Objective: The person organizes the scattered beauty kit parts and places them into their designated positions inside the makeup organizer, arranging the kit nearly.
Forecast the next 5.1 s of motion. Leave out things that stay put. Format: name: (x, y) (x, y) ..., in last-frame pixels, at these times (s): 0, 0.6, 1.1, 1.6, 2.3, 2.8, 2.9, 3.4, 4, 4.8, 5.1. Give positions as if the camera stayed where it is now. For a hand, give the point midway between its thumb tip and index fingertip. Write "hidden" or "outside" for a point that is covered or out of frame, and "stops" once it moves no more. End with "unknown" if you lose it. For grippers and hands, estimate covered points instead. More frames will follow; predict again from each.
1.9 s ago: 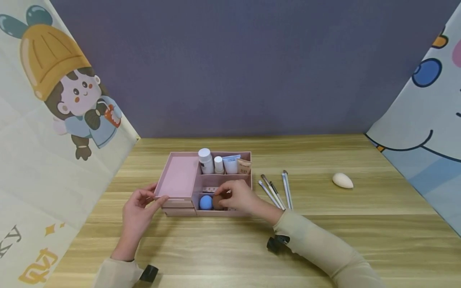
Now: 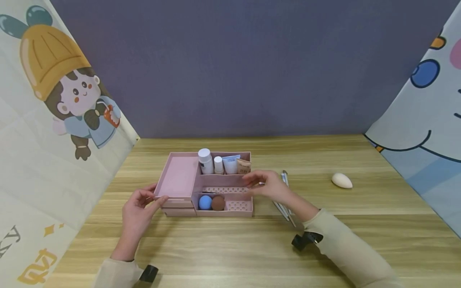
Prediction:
cream makeup sponge: (341, 181) (341, 181) (341, 181) (341, 181) (341, 181) (341, 181) (341, 180) (340, 179) (329, 178) (303, 174) (292, 176)
right hand: (248, 188) (277, 180) (299, 176) (330, 172) (357, 174) (353, 184) (351, 184) (347, 183) (340, 176) (311, 169) (299, 170)

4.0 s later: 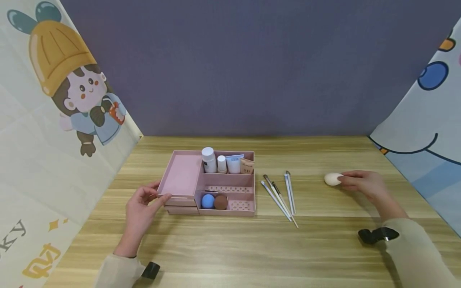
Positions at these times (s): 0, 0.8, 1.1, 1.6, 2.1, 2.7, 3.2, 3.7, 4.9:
cream makeup sponge: (333, 179) (306, 174) (296, 176) (280, 180) (266, 185) (250, 192) (243, 200) stops
right hand: (344, 177) (314, 170) (302, 171) (287, 175) (274, 180) (257, 189) (247, 198) (245, 202) (271, 184)

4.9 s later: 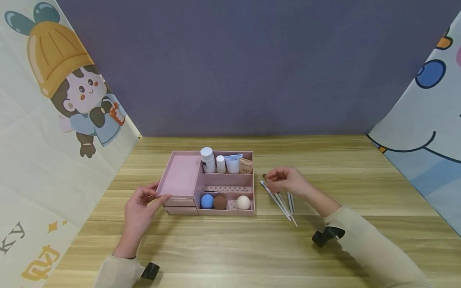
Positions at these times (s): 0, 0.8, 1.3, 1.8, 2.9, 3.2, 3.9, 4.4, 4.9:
lavender-white makeup brush: (275, 200) (274, 200) (271, 201) (272, 200) (272, 190) (270, 182) (265, 168) (252, 164) (239, 163)
right hand: (270, 183) (271, 196) (270, 199) (270, 199) (273, 184) (273, 178) (267, 164) (255, 158) (240, 157)

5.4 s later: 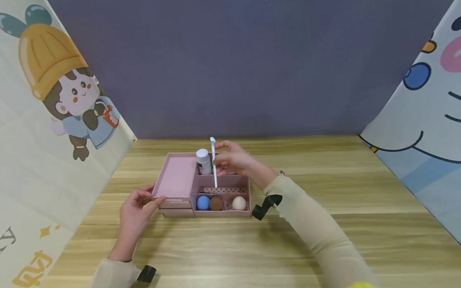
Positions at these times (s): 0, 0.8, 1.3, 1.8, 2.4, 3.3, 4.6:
lavender-white makeup brush: (215, 162) (177, 164) (166, 171) (164, 175) stops
right hand: (215, 156) (178, 158) (168, 165) (165, 171) (164, 170) (180, 170) (239, 165)

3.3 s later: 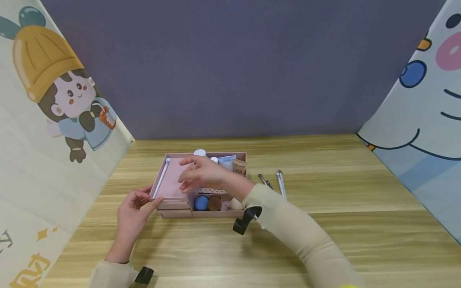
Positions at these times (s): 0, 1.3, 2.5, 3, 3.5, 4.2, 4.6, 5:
cream makeup brush with dark bristles: (263, 180) (263, 180) (263, 180) (263, 204) (263, 204) (268, 206) (268, 206) (267, 199)
right hand: (180, 171) (240, 165) (274, 184) (269, 190) (265, 195) (266, 195) (266, 190) (268, 184)

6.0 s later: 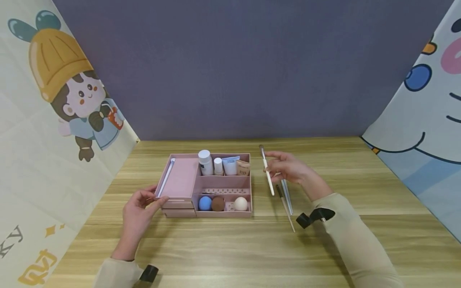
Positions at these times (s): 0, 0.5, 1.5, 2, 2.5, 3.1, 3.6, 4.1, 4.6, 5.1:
cream makeup brush with dark bristles: (267, 170) (257, 165) (229, 162) (210, 163) (191, 162) (177, 167) (172, 171) (168, 176) stops
right hand: (269, 162) (260, 156) (230, 153) (212, 154) (195, 153) (179, 159) (172, 168) (172, 171) (171, 168) (182, 164)

